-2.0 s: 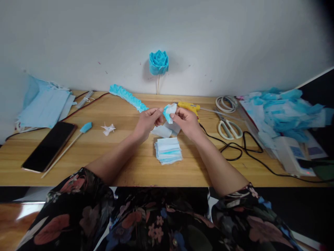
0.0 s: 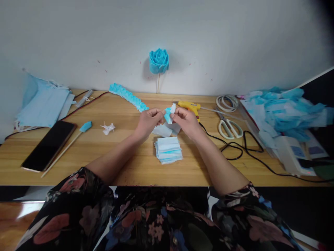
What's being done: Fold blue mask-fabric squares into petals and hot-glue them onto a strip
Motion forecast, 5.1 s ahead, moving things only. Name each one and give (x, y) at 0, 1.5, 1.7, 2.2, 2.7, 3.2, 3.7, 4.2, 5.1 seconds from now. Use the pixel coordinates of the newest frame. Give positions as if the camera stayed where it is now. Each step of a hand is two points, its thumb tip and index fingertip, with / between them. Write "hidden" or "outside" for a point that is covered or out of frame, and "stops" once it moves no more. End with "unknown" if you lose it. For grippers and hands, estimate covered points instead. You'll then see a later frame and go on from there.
folded blue and white mask-fabric petal: (170, 114) (167, 113) (166, 113) (167, 114) (161, 107) stops
yellow hot glue gun: (190, 107) (190, 107) (190, 107) (190, 107) (190, 107) (196, 94) (221, 81) (195, 104) (190, 108)
left hand: (167, 111)/(163, 119) (166, 115)/(164, 117) (166, 114)/(164, 116) (167, 115)/(163, 117) (161, 109)/(158, 111) (161, 106)/(157, 109) (163, 107)/(158, 110) (161, 106)/(155, 110) (162, 106)/(155, 110)
right hand: (168, 115)/(175, 120) (167, 115)/(168, 112) (172, 109)/(172, 115) (186, 100)/(182, 100) (190, 111)/(195, 115) (197, 105)/(198, 99) (210, 93)/(202, 92) (196, 108)/(186, 116) (188, 112)/(188, 124)

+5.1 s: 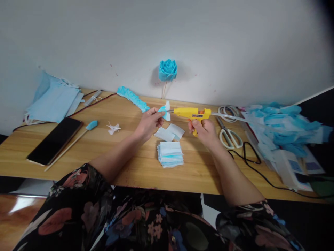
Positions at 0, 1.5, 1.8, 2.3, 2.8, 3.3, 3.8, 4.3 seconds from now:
folded blue and white mask-fabric petal: (165, 111) (165, 111) (166, 111) (181, 129) (183, 133) (183, 132) (180, 122) (178, 120)
yellow hot glue gun: (194, 115) (201, 111) (203, 108) (195, 110) (192, 111) (188, 112) (176, 110) (172, 109)
left hand: (167, 111)/(160, 115) (165, 112)/(160, 115) (167, 112)/(160, 116) (182, 131)/(175, 129) (184, 135)/(176, 134) (184, 133)/(176, 131) (183, 124)/(174, 124) (179, 120)/(172, 122)
right hand: (192, 119)/(190, 130) (200, 114)/(191, 116) (208, 106)/(195, 110) (201, 113)/(184, 114) (198, 117)/(178, 114) (192, 118)/(177, 116) (196, 116)/(184, 106) (202, 112)/(198, 111)

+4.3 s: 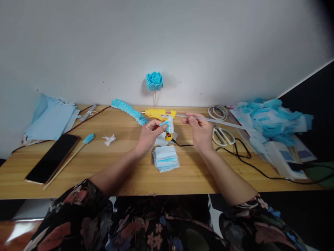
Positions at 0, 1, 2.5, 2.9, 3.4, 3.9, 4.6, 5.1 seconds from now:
folded blue and white mask-fabric petal: (168, 125) (171, 128) (154, 115) (154, 115) (156, 115) (156, 115) (155, 115) (153, 113)
yellow hot glue gun: (161, 115) (165, 118) (185, 111) (182, 113) (181, 113) stops
left hand: (169, 125)/(163, 127) (173, 130)/(167, 131) (156, 115)/(149, 120) (156, 115)/(151, 120) (157, 115)/(153, 119) (158, 115)/(153, 120) (156, 114)/(151, 120) (155, 113)/(149, 119)
right hand: (188, 115)/(186, 114) (172, 127)/(167, 127) (180, 120)/(179, 119) (181, 120)/(177, 124) (180, 120)/(177, 125) (179, 121)/(179, 125) (177, 123)/(177, 129) (177, 123)/(177, 127)

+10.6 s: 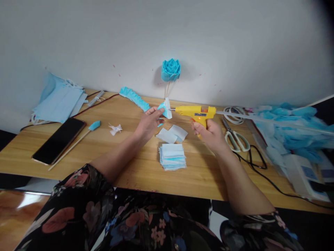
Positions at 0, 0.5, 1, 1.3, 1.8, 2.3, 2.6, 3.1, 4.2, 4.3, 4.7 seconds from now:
folded blue and white mask-fabric petal: (165, 109) (165, 109) (166, 110) (168, 113) (168, 112) (165, 108) (167, 109) (172, 113) (174, 120) stops
yellow hot glue gun: (197, 113) (199, 112) (203, 111) (200, 112) (198, 113) (208, 109) (197, 114) (196, 117) (208, 115) stops
left hand: (167, 107)/(160, 113) (167, 108)/(159, 113) (168, 109)/(161, 114) (169, 111)/(163, 116) (168, 111)/(162, 116) (166, 109)/(158, 113) (168, 110)/(159, 114) (174, 114)/(165, 116) (177, 119)/(170, 121) (176, 118)/(169, 122) (177, 119)/(169, 127)
right hand: (192, 122)/(194, 127) (193, 123)/(195, 128) (197, 119)/(197, 127) (195, 121)/(194, 127) (194, 122)/(194, 127) (203, 113)/(202, 116) (198, 117)/(198, 123) (206, 114)/(204, 116) (178, 115)/(177, 117) (178, 115)/(177, 118) (179, 116)/(179, 121)

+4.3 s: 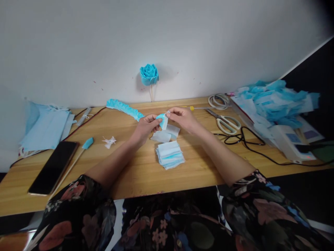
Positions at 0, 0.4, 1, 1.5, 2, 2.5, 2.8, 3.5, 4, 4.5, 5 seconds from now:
left hand: (165, 118)/(160, 123) (165, 118)/(160, 128) (165, 119)/(159, 128) (165, 120)/(160, 128) (166, 121)/(161, 128) (167, 122)/(162, 131) stops
right hand: (166, 114)/(166, 118) (167, 115)/(168, 119) (169, 112)/(166, 117) (170, 114)/(164, 110) (169, 118)/(163, 111) (170, 118)/(163, 112) (170, 118)/(163, 112) (169, 119)/(162, 113) (168, 120)/(161, 114) (169, 119)/(162, 111) (168, 123)/(159, 114)

